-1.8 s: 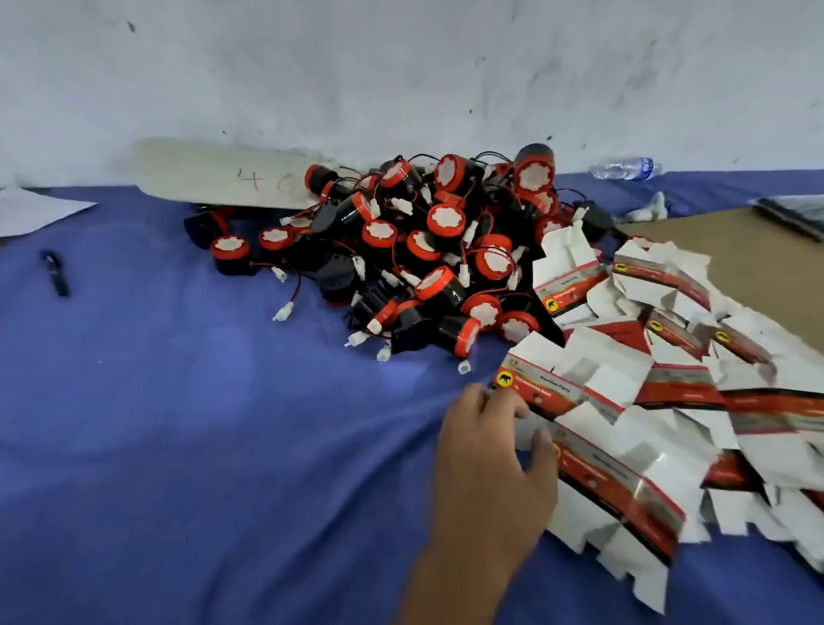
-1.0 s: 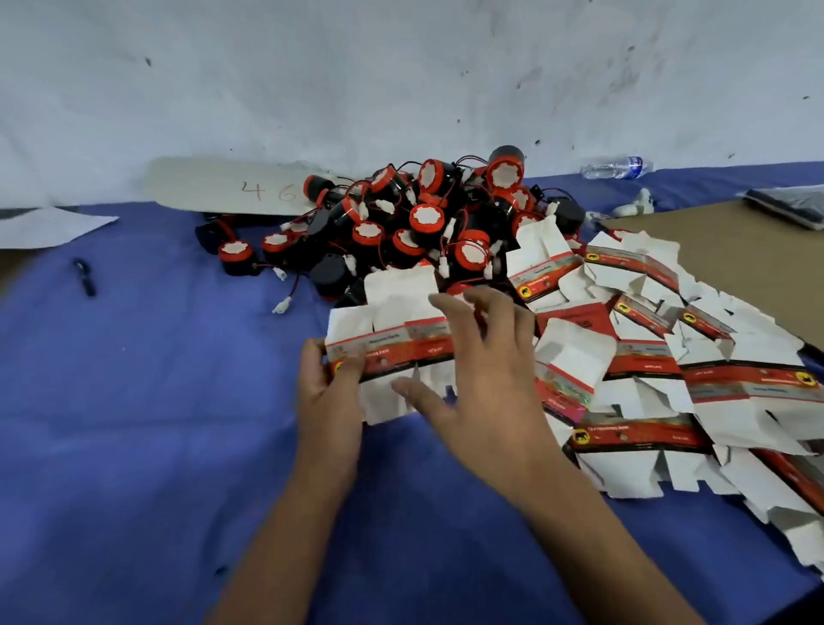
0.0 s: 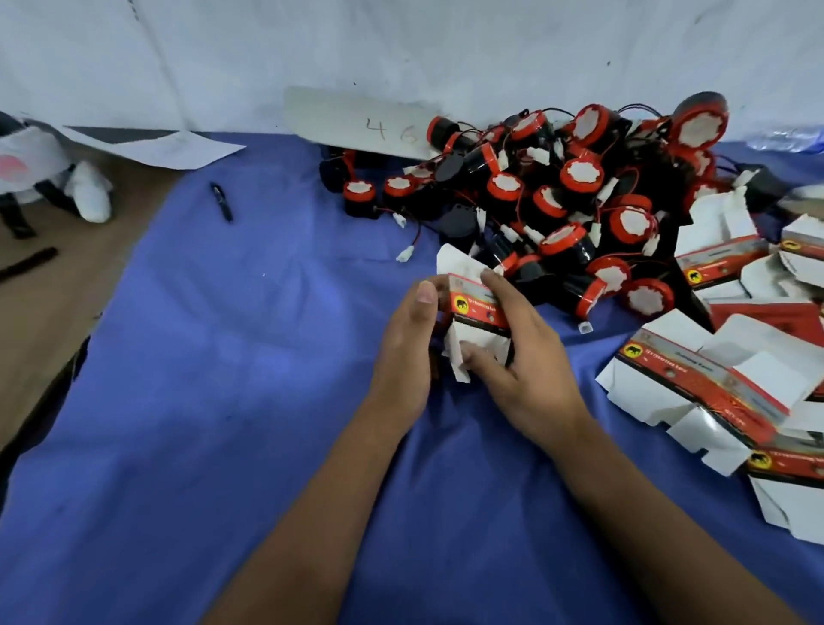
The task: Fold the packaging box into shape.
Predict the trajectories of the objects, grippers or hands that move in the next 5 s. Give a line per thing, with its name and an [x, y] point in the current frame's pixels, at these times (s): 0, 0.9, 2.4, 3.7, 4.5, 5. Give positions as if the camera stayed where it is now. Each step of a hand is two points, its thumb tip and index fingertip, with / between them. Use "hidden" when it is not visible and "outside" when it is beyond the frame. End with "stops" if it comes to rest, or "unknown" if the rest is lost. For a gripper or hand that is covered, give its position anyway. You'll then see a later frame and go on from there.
red and white packaging box: [474, 313] [466, 310] [472, 300] [475, 302] [442, 308] [483, 311]
left hand: [431, 280]/[462, 283] [463, 316]/[450, 278] [477, 309]/[441, 256] [459, 318]/[457, 267] [434, 309]/[441, 273] [462, 315]/[472, 274]
right hand: [462, 337]/[483, 272] [491, 301]/[460, 326] [461, 346]/[474, 270] [483, 301]/[485, 260] [470, 311]/[469, 274] [491, 295]/[491, 291]

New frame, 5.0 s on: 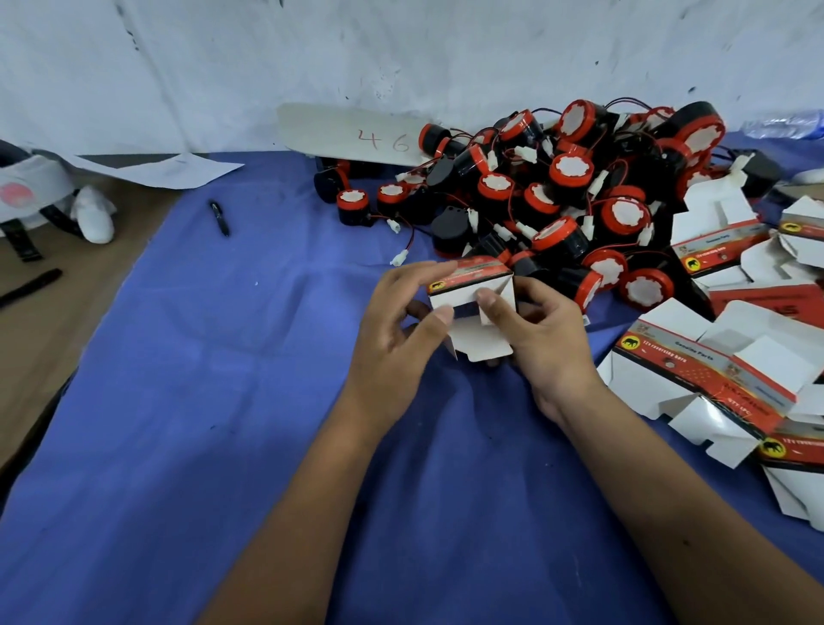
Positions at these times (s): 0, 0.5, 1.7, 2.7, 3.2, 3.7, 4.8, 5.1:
red and white packaging box: [472, 307] [436, 309] [467, 296] [470, 285] [457, 296] [455, 290] [470, 307] [471, 308]
left hand: [450, 311]/[458, 270] [435, 291]/[427, 272] [445, 302]/[446, 263] [429, 294]/[437, 257] [436, 292]/[433, 266] [416, 292]/[433, 276] [429, 294]/[439, 271] [428, 294]/[446, 279]
right hand: [480, 291]/[482, 288] [461, 298]/[456, 283] [466, 297]/[474, 275] [462, 299]/[461, 292] [443, 315]/[458, 292] [438, 331]/[462, 315] [464, 332]/[459, 295] [461, 335]/[456, 287]

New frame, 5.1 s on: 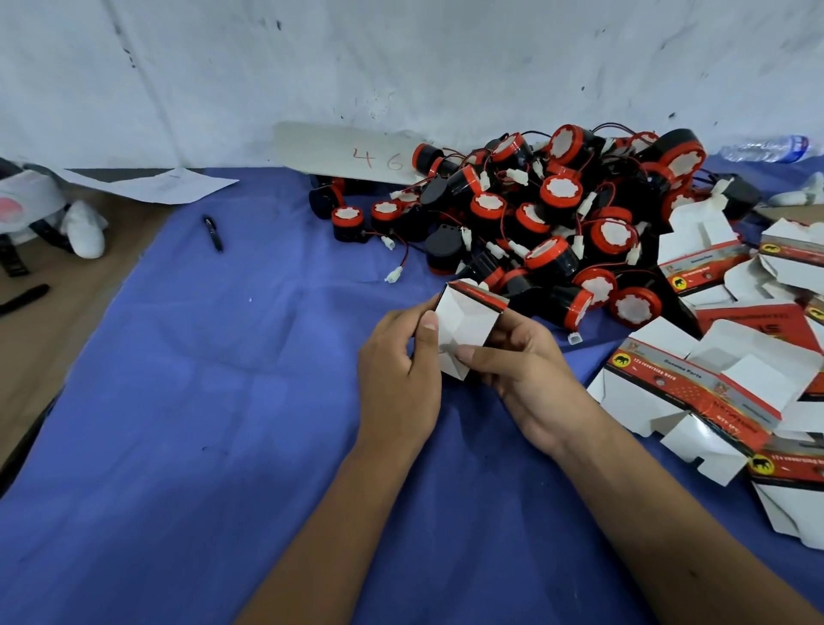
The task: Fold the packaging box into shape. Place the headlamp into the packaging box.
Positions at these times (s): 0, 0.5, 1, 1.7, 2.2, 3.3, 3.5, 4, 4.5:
red and white packaging box: [466, 326] [473, 311] [464, 320] [444, 319] [427, 310] [463, 325] [461, 322] [458, 321] [451, 334]
red and black headlamp: [570, 307] [570, 307] [570, 307] [572, 271] [475, 313] [477, 310] [468, 314] [455, 326] [447, 320]
left hand: [424, 313]/[441, 298] [424, 318]/[444, 315] [453, 324]/[436, 304] [415, 340]/[416, 303] [420, 325]/[409, 293] [450, 346]/[467, 304] [447, 348]/[465, 302] [435, 353]/[451, 296] [434, 343]/[455, 305]
right hand: [457, 353]/[451, 305] [452, 357]/[462, 315] [473, 333]/[475, 314] [553, 276]/[591, 243] [456, 330]/[489, 276] [448, 325]/[476, 299] [443, 326]/[475, 314] [456, 347]/[475, 337] [466, 341]/[464, 326]

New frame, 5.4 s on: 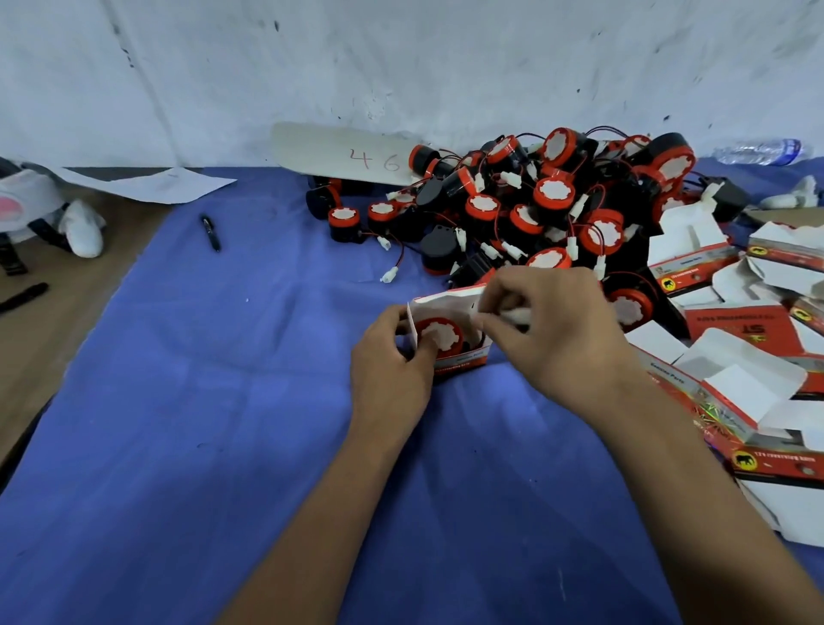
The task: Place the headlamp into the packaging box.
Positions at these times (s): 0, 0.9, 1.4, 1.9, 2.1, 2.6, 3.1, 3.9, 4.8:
red and black headlamp: [440, 338] hidden hidden [462, 339] [459, 338] [460, 338] hidden hidden hidden
left hand: [437, 326]/[434, 314] [430, 333]/[460, 315] [435, 333]/[455, 316] [452, 326]/[444, 318] [449, 325]/[441, 317] [451, 325]/[440, 321] [458, 327]/[444, 324] [428, 319]/[453, 315] [432, 318]/[452, 319]
right hand: [475, 311]/[478, 311] [450, 321]/[464, 321] [471, 312]/[485, 316] [487, 286]/[489, 281] [467, 303]/[453, 301] [464, 295]/[466, 298] [445, 311]/[446, 331] [458, 330]/[435, 341] [456, 340]/[439, 330]

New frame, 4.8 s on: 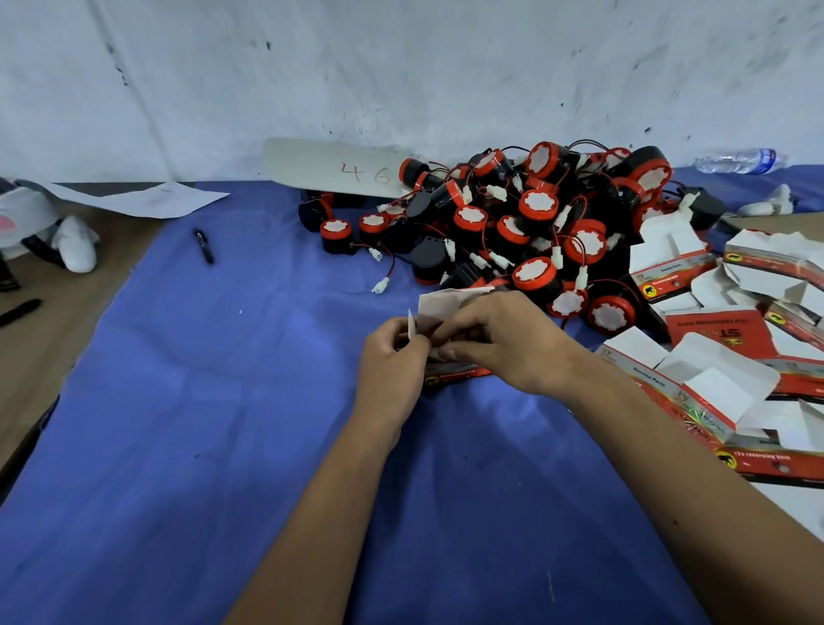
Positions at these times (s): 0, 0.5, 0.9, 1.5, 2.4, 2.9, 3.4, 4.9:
left hand: [422, 328]/[442, 328] [423, 343]/[438, 335] [423, 335]/[442, 328] [416, 339]/[443, 327] [418, 320]/[445, 330] [419, 326]/[441, 341] [425, 331]/[446, 336] [423, 325]/[441, 348]
right hand: [445, 349]/[429, 340] [489, 312]/[459, 315] [451, 356]/[440, 342] [432, 343]/[416, 327] [431, 343]/[438, 345] [444, 349]/[438, 360] [457, 334]/[448, 327] [512, 307]/[496, 301]

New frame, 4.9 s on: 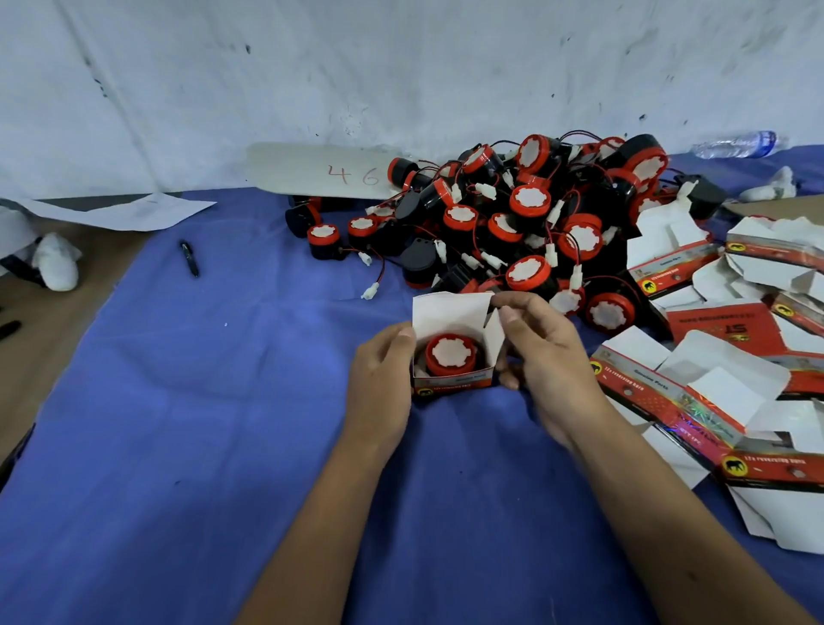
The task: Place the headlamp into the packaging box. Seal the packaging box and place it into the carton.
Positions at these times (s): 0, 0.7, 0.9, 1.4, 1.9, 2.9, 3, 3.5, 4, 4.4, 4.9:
red and white packaging box: [453, 353] [445, 360] [443, 360] [445, 361] [443, 365] [437, 371] [438, 371] [443, 365] [444, 366] [448, 362] hidden
left hand: [410, 334]/[430, 357] [425, 350]/[435, 333] [451, 394]/[436, 334] [451, 380]/[413, 343] [448, 375]/[437, 337] [423, 352]/[425, 327] [425, 357]/[425, 330] [425, 366]/[423, 354] [431, 387]/[425, 382] [442, 379]/[429, 371] unknown
right hand: [504, 310]/[487, 305] [465, 339]/[450, 333] [464, 343]/[452, 330] [471, 349]/[445, 322] [443, 355]/[443, 342] [454, 354]/[430, 335] [454, 356]/[430, 337] [453, 369]/[436, 355] [460, 386]/[443, 371] [447, 391]/[441, 336] unknown

